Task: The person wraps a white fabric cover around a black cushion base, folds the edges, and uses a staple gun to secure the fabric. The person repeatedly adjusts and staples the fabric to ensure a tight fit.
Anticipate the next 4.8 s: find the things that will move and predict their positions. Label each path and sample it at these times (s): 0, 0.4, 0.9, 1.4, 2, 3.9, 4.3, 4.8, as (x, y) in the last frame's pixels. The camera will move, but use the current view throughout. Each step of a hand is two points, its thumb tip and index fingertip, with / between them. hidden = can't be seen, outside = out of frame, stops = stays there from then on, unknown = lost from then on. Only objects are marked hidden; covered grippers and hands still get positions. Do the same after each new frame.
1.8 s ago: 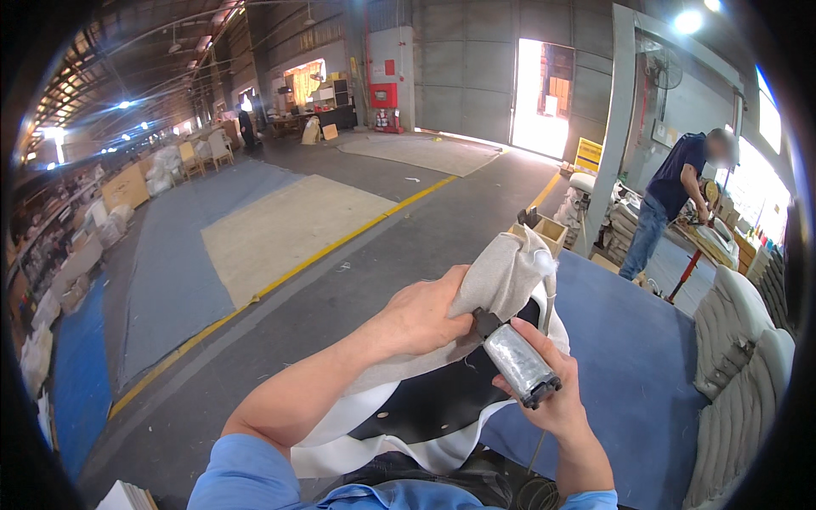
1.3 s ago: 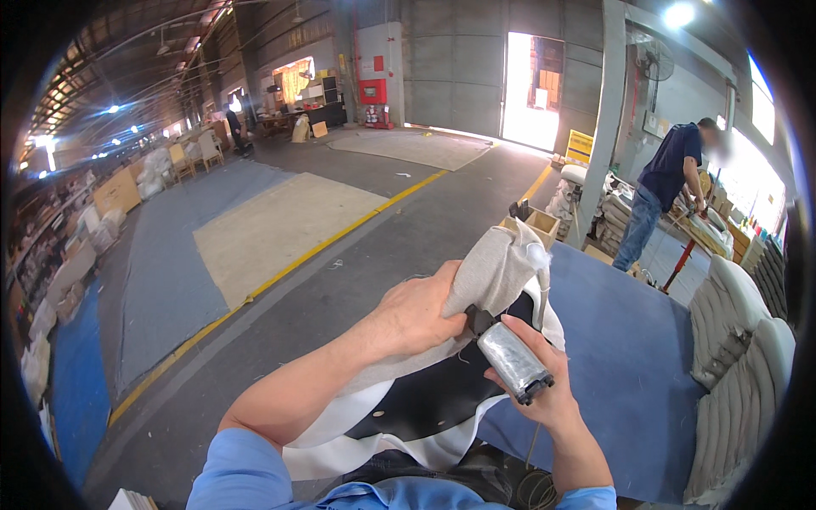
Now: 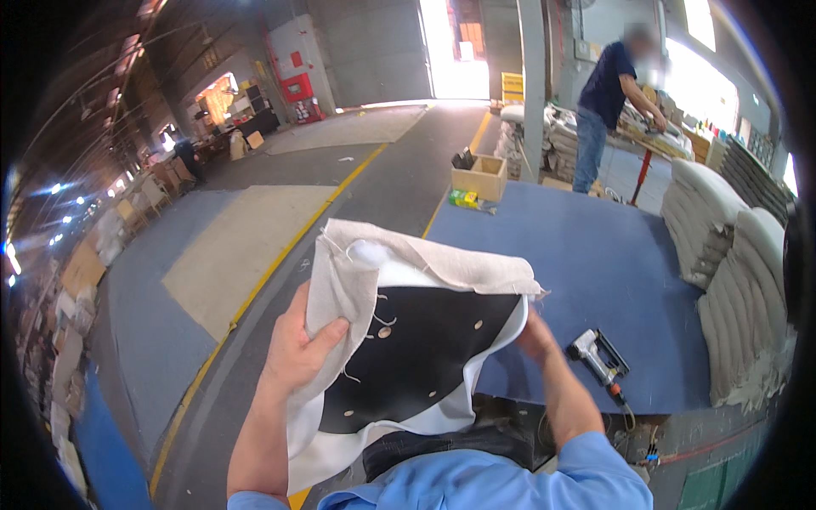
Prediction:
black-based cushion with white fabric cover: (408, 342) (366, 333) (480, 267) (496, 295) (478, 295) (488, 330) (490, 317) (503, 357)
left hand: (338, 324)/(326, 284) (281, 376)/(250, 322) (458, 389)/(456, 353) (488, 280)/(520, 195) (487, 308)/(482, 246) (519, 295)/(511, 297) (468, 351)/(481, 274) (547, 311)/(533, 290)
right hand: (513, 304)/(504, 297) (501, 275)/(480, 264) (542, 152)/(527, 146) (571, 220)/(570, 204) (567, 360)/(574, 334) (563, 316)/(563, 300) (554, 280)/(554, 272) (554, 336)/(558, 324)

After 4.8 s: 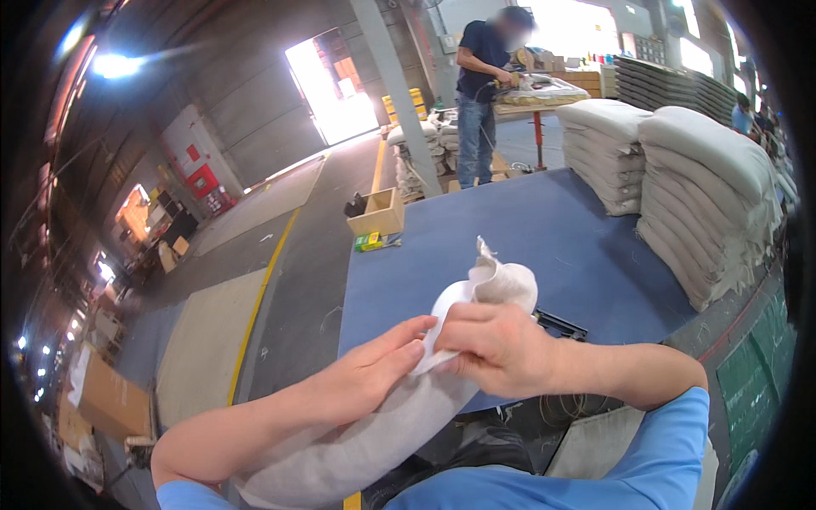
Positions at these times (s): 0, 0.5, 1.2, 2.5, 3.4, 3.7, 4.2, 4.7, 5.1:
black-based cushion with white fabric cover: (402, 402) (475, 376) (442, 362) (400, 440) (430, 406) (437, 394) (434, 392) (478, 414) (432, 439)
left hand: (423, 348)/(424, 320) (483, 366)/(478, 320) (399, 323)/(426, 334) (436, 397)/(449, 381) (455, 388)/(462, 387) (456, 380)/(464, 375) (405, 342)/(431, 342) (476, 408)/(465, 419) (470, 415)/(492, 423)
right hand: (446, 366)/(444, 353) (463, 446)/(461, 440) (339, 450)/(341, 431) (466, 394)/(454, 387) (429, 432)/(426, 425) (386, 443)/(393, 423) (386, 408)/(385, 387) (411, 435)/(411, 418) (409, 450)/(395, 437)

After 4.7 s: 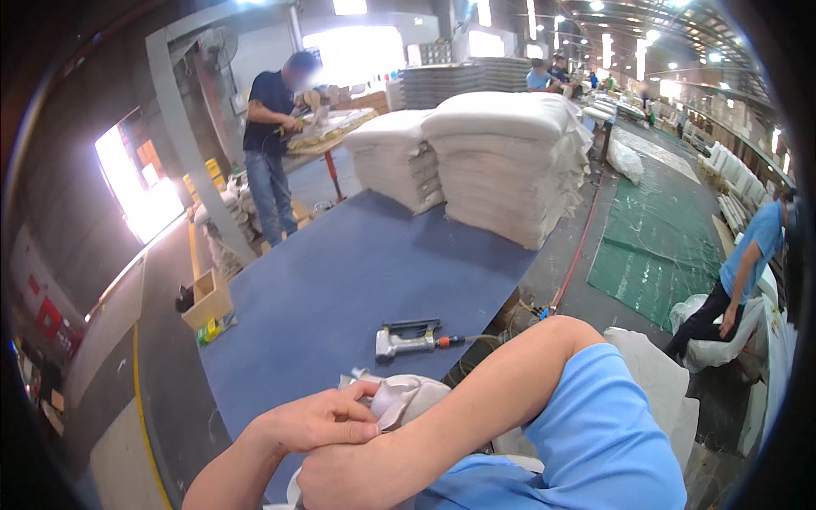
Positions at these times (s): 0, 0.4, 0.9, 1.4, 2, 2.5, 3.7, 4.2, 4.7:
black-based cushion with white fabric cover: (383, 433) (353, 472) (359, 480) (365, 439) (346, 434) (366, 438) (342, 455) (341, 445) (305, 429)
left hand: (374, 429)/(375, 443) (371, 436)/(397, 433) (395, 452)/(389, 434) (372, 447)/(363, 437) (312, 404)/(331, 402) (319, 405)/(368, 423) (349, 428)/(366, 426) (320, 450)/(322, 423) (301, 438)/(314, 420)
right hand: (342, 482)/(330, 468) (340, 491)/(318, 486) (430, 450)/(383, 439) (410, 509)/(396, 497) (331, 497)/(309, 478) (353, 488)/(346, 476) (339, 384)/(336, 375) (393, 335)/(346, 323) outside/(243, 453)

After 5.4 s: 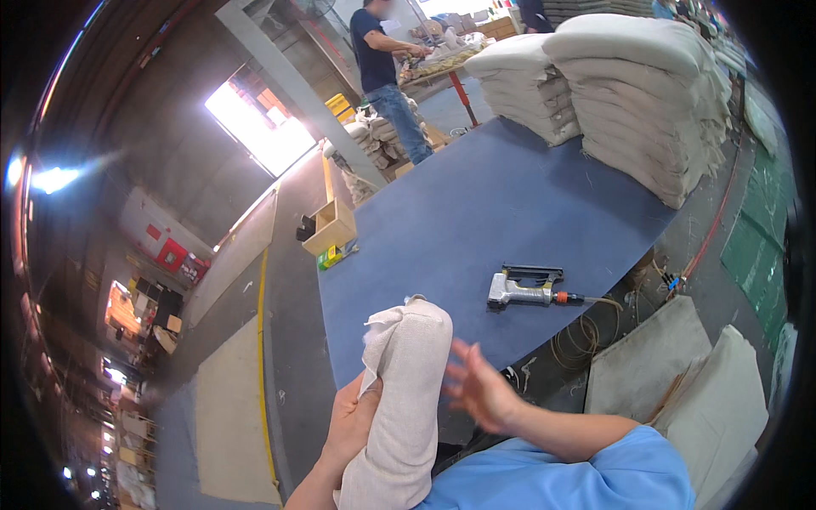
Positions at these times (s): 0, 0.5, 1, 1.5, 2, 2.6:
black-based cushion with white fabric cover: (398, 408) (379, 368) (386, 367) (398, 341) (394, 342) (385, 360)
left hand: (382, 380)/(397, 363) (410, 335)/(407, 340) (422, 346)/(420, 349) (420, 351)/(420, 355) (421, 349)/(420, 352) (426, 346)/(425, 352)
right hand: (468, 347)/(451, 332) (430, 304)/(399, 316) (469, 272)/(448, 273) (466, 281)/(456, 278) (458, 292)/(457, 288) (432, 332)/(445, 319)

